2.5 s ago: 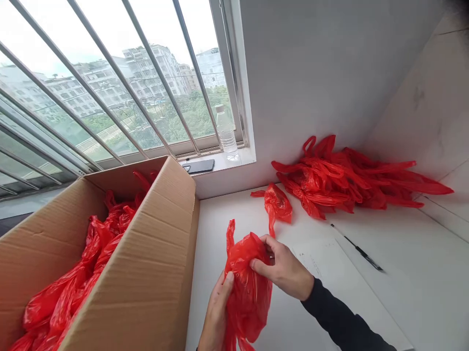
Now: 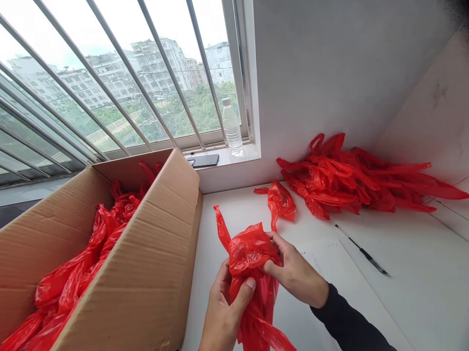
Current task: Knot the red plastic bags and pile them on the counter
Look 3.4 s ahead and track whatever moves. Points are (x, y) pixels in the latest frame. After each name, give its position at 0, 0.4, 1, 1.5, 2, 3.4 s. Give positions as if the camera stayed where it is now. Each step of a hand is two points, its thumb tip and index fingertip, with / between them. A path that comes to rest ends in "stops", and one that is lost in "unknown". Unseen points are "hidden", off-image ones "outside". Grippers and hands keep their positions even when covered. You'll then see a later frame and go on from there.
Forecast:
red plastic bag with knotted handles: (253, 268) (249, 266) (250, 262) (245, 262) (250, 260) (246, 257)
left hand: (253, 277)/(247, 257) (242, 269)/(241, 250) (248, 265)/(246, 251) (244, 262)/(243, 252) (241, 261)/(240, 243) (246, 271)/(233, 246)
right hand: (259, 262)/(254, 240) (255, 275)/(252, 238) (257, 272)/(257, 235) (259, 260)/(254, 232) (258, 261)/(255, 240) (254, 268)/(251, 242)

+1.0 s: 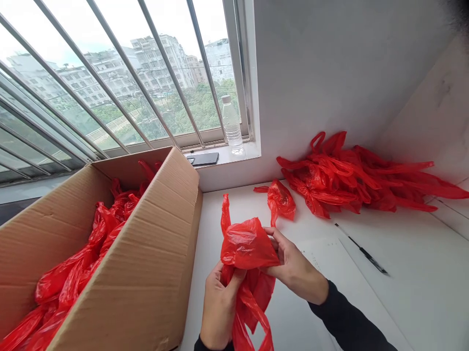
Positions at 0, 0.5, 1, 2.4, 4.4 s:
left hand: (246, 264)/(244, 250) (243, 261)/(242, 251) (239, 260)/(239, 242) (245, 270)/(232, 245) (230, 249)/(228, 240)
right hand: (255, 271)/(256, 234) (258, 259)/(253, 231) (257, 260)/(254, 239) (252, 267)/(249, 241) (257, 252)/(246, 239)

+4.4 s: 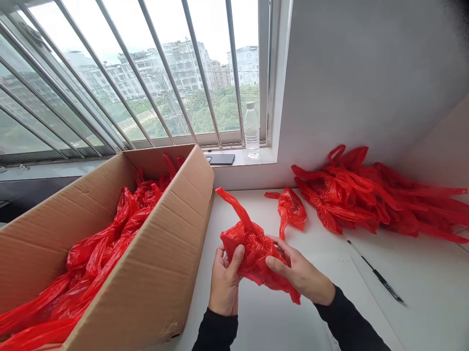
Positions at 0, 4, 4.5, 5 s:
red plastic bag with knotted handles: (292, 210) (292, 210) (292, 210) (279, 215)
left hand: (242, 245)/(238, 237) (98, 266)/(98, 262) (211, 246)/(217, 238) (233, 277)/(242, 271)

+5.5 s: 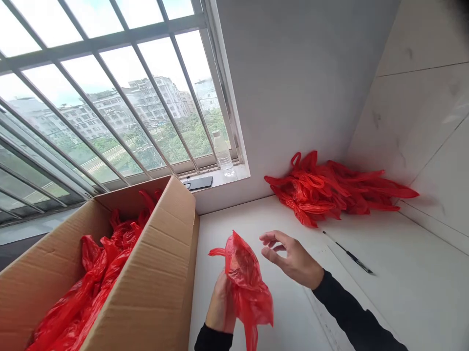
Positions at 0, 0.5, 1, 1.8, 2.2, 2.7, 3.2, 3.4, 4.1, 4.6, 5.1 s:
red plastic bag with knotted handles: (246, 278) (256, 263) (260, 259) (258, 261) (267, 258) (256, 261) (261, 259) (264, 256) (250, 246) (269, 258) (249, 254)
left hand: (236, 263)/(244, 264) (241, 255)/(240, 244) (253, 258)/(247, 248) (253, 261)/(246, 252) (267, 266)/(255, 252) (245, 256)/(240, 251) (250, 257)/(243, 249) (256, 257)/(249, 248) (246, 254)/(235, 244) (263, 269)/(259, 259) (243, 252)/(239, 244)
right hand: (262, 255)/(258, 244) (263, 253)/(256, 237) (270, 238)/(262, 252) (263, 248)/(260, 250) (266, 242)/(264, 243) (264, 250)/(260, 247) (262, 256)/(259, 239) (264, 250)/(264, 238) (261, 270)/(256, 245) (267, 247)/(264, 240) (265, 271)/(265, 259)

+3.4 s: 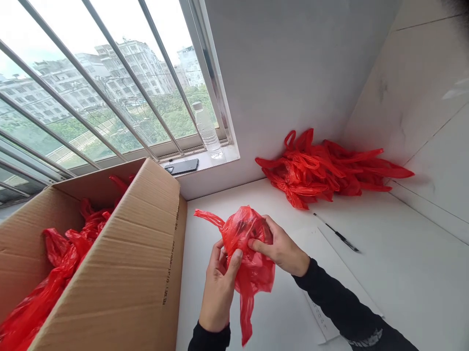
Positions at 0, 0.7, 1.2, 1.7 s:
red plastic bag with knotted handles: (248, 249) (233, 238) (253, 252) (232, 247)
left hand: (240, 249)/(234, 238) (228, 247)/(218, 235) (248, 261)/(245, 251) (226, 243)/(224, 234)
right hand: (250, 241)/(250, 227) (245, 263)/(241, 235) (253, 238)/(250, 230) (250, 263)/(251, 249)

